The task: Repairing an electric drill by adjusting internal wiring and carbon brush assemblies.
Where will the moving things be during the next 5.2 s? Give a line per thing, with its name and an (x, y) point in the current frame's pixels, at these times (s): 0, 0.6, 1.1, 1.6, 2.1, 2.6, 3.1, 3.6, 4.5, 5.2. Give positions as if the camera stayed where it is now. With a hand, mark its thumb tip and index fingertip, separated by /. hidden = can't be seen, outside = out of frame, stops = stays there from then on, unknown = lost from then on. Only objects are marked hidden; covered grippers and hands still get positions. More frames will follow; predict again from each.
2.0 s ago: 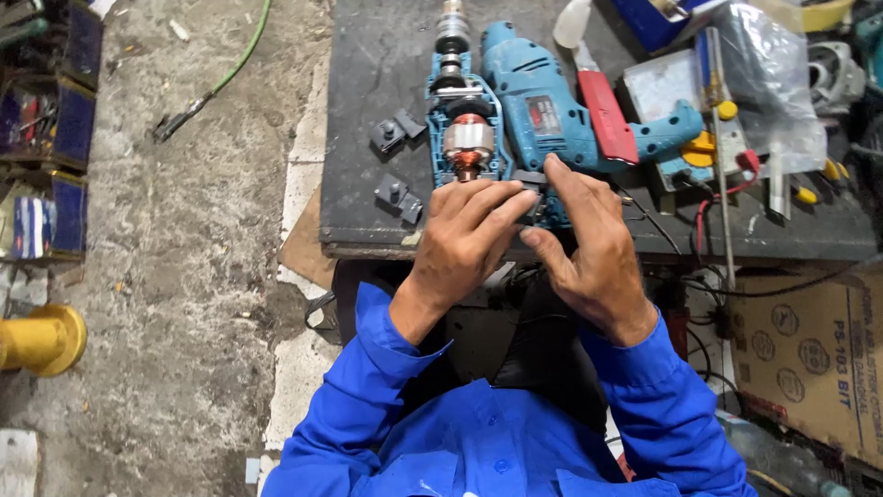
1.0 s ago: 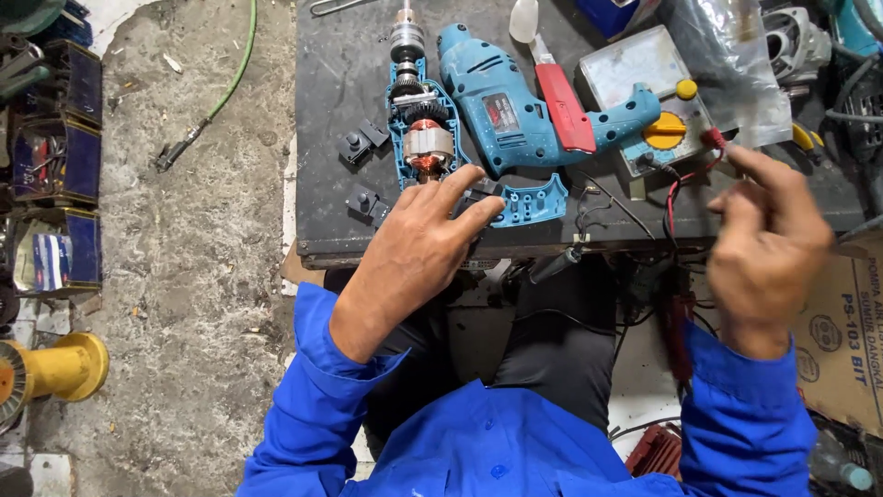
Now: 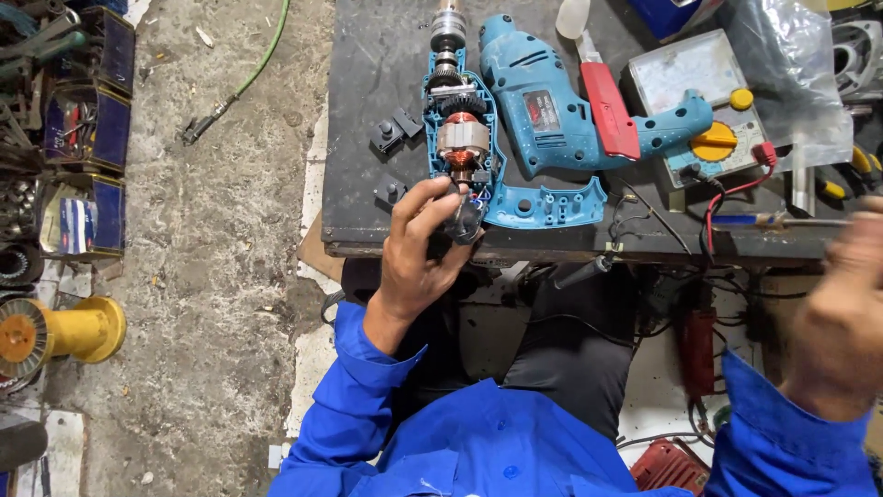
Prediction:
long screwdriver with blue handle: (821, 222) (690, 256) (653, 290) (653, 280) (651, 279) (668, 269) (667, 248) (666, 239) (669, 230) (657, 232)
black wired drill trigger switch: (462, 218) (458, 202) (458, 190) (461, 188) (463, 189) (471, 189) stops
left hand: (472, 228)/(453, 202) (470, 217)/(441, 177) (474, 214)/(437, 181) (475, 213)/(450, 194) (477, 216)/(455, 197) (475, 217)/(460, 194) stops
right hand: (845, 209)/(829, 209) (682, 295)/(679, 228) (681, 328)/(675, 290) (670, 320)/(662, 284) (671, 318)/(662, 282) (687, 288)/(670, 259) (674, 255)/(680, 232) (680, 233)/(677, 222) (716, 227)/(697, 227) (690, 218)/(672, 230)

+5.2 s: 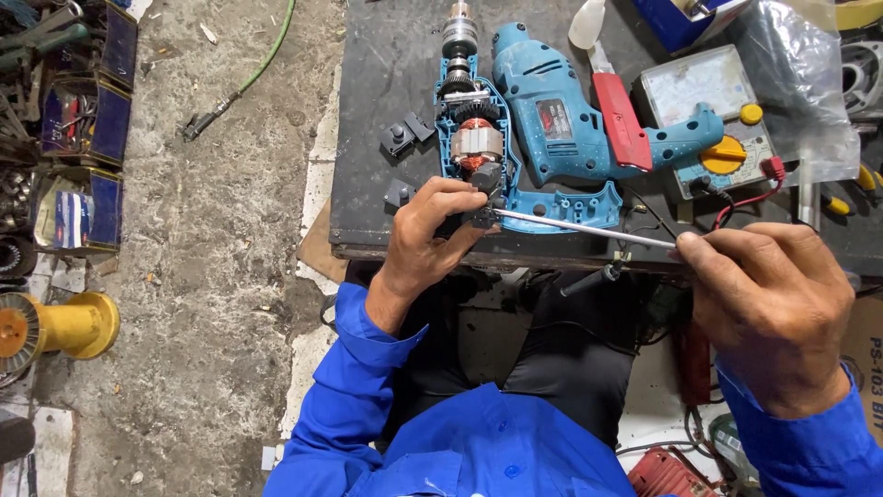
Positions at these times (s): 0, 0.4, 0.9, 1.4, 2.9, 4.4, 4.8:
long screwdriver with blue handle: (672, 246) (669, 246) (674, 239) (672, 243) (752, 150) (762, 184) (762, 184)
black wired drill trigger switch: (484, 196) (488, 195) (490, 197) (492, 198) (498, 197) (476, 225) (484, 222)
left hand: (492, 228)/(479, 197) (495, 225)/(485, 197) (495, 228)/(487, 196) (497, 226)/(490, 197) (507, 223)/(499, 198) (490, 230)/(457, 210) (492, 223)/(462, 202)
right hand: (703, 232)/(684, 243) (668, 240)/(659, 231) (678, 224)/(660, 233) (650, 232)/(640, 220) (762, 161)/(747, 135) (634, 247)/(653, 225) (585, 250)/(605, 231)

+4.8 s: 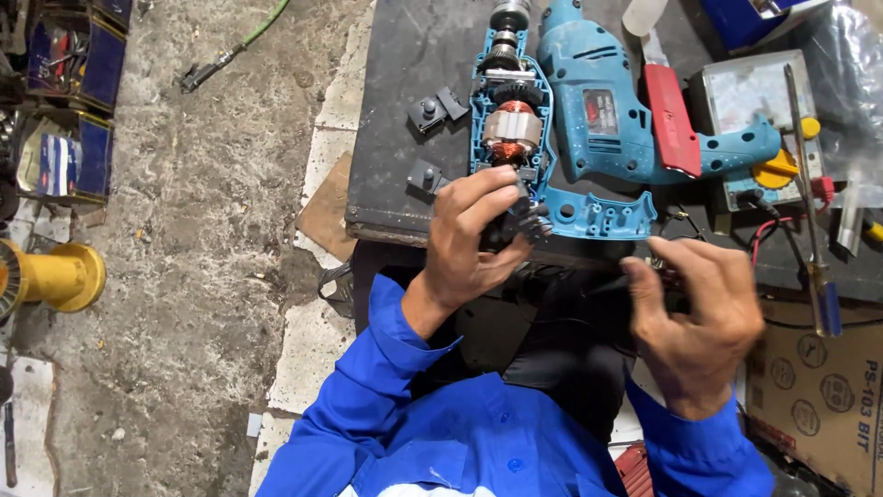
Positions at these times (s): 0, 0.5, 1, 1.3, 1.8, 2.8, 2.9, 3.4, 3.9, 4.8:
black wired drill trigger switch: (521, 217) (513, 210) (521, 205) (526, 201) (528, 196) (569, 190) stops
black power cord end with rubber sleeve: (643, 271) (652, 278) (659, 282) (652, 288) (591, 383) (515, 390) (516, 394) (573, 379) (590, 328) (611, 326)
left hand: (532, 220)/(510, 195) (542, 227)/(505, 177) (557, 225)/(523, 172) (564, 226)/(531, 159) (562, 227)/(531, 161) (546, 266)/(540, 253) (545, 310)/(538, 307) (574, 412)/(568, 391) (608, 366)/(592, 370) (609, 317)/(616, 298)
right hand: (629, 258)/(654, 240) (708, 254)/(713, 240) (682, 248)/(719, 243) (679, 233)/(690, 234) (679, 248)/(681, 244) (521, 430)/(510, 397) (530, 433)/(523, 405) (579, 382)/(579, 375) (591, 346)/(619, 278) (596, 327)/(607, 322)

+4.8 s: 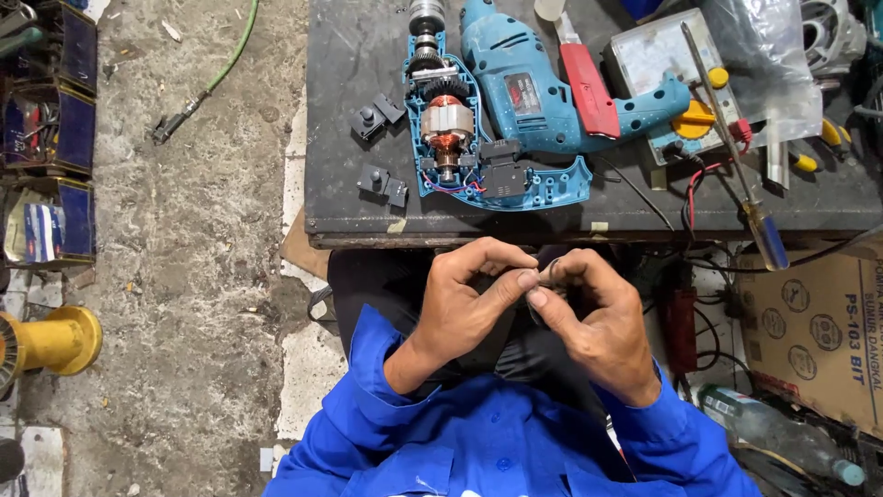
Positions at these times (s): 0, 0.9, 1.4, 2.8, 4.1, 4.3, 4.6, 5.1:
black wired drill trigger switch: (502, 171) (502, 171) (502, 171) (484, 182) stops
black power cord end with rubber sleeve: (541, 282) (557, 266) (561, 258) (562, 224) (528, 202) stops
left hand: (536, 273)/(540, 255) (542, 255)/(544, 238) (541, 243)/(542, 235) (496, 201)/(490, 167) stops
right hand: (536, 289)/(546, 283) (552, 248)/(552, 241) (547, 252)/(554, 239) (544, 202)/(541, 197) (514, 188)/(512, 185) (515, 188)/(512, 188) (514, 187)/(511, 185) (510, 185)/(511, 181)

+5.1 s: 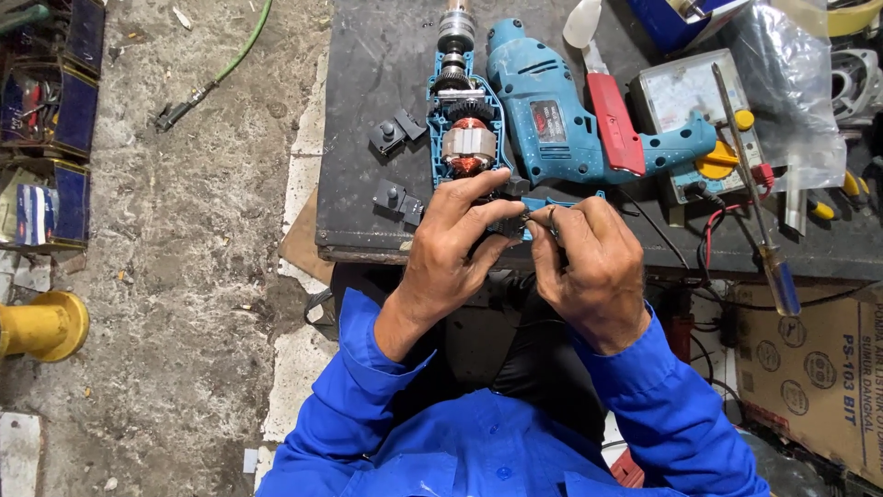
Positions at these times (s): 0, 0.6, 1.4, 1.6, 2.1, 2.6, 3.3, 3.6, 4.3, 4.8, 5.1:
black wired drill trigger switch: (512, 213) (513, 214) (497, 215) (492, 214) (475, 216) (465, 215) (483, 212) (489, 212) (497, 213) stops
black power cord end with rubber sleeve: (555, 235) (553, 243) (554, 255) (554, 262) (536, 261) (533, 253) (547, 248) (551, 248) stops
left hand: (518, 232)/(524, 202) (516, 232)/(526, 205) (496, 228)/(496, 204) (495, 231)/(494, 206) (482, 233)/(477, 204) (477, 235)/(472, 204) (493, 231)/(491, 202) (501, 230)/(498, 201) (508, 228)/(510, 204) stops
right hand: (538, 219)/(539, 215) (541, 223)/(539, 221) (529, 225)/(527, 223) (528, 227)/(528, 223) (515, 231)/(511, 225) (510, 228)/(512, 228) (521, 223)/(524, 225) (525, 219)/(528, 224) (533, 217)/(534, 224) (535, 221)/(528, 206) (534, 218)/(535, 214)

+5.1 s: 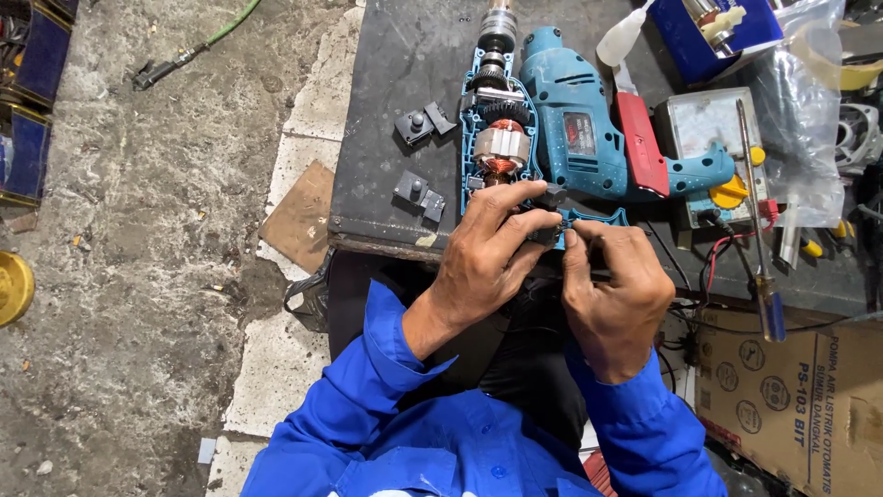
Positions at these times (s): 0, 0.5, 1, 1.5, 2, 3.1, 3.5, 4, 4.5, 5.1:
long screwdriver with blue handle: (756, 221) (756, 221) (756, 221) (756, 221) (756, 221) (721, 285) (702, 274) (707, 262) (689, 240) (703, 228)
black power cord end with rubber sleeve: (595, 258) (573, 267) (554, 280) (544, 284) (550, 272) stops
left hand: (550, 235)/(559, 213) (546, 235)/(554, 215) (543, 234)/(549, 217) (539, 236)/(555, 229) (539, 235)/(542, 219) stops
right hand: (574, 228)/(575, 224) (567, 232)/(570, 229) (563, 238)/(564, 234) (559, 240)/(558, 236) (550, 292)/(589, 246) (758, 301)/(765, 280) (736, 285)/(737, 271) (746, 282)/(756, 242) (803, 249)/(802, 226) (841, 218)/(826, 210)

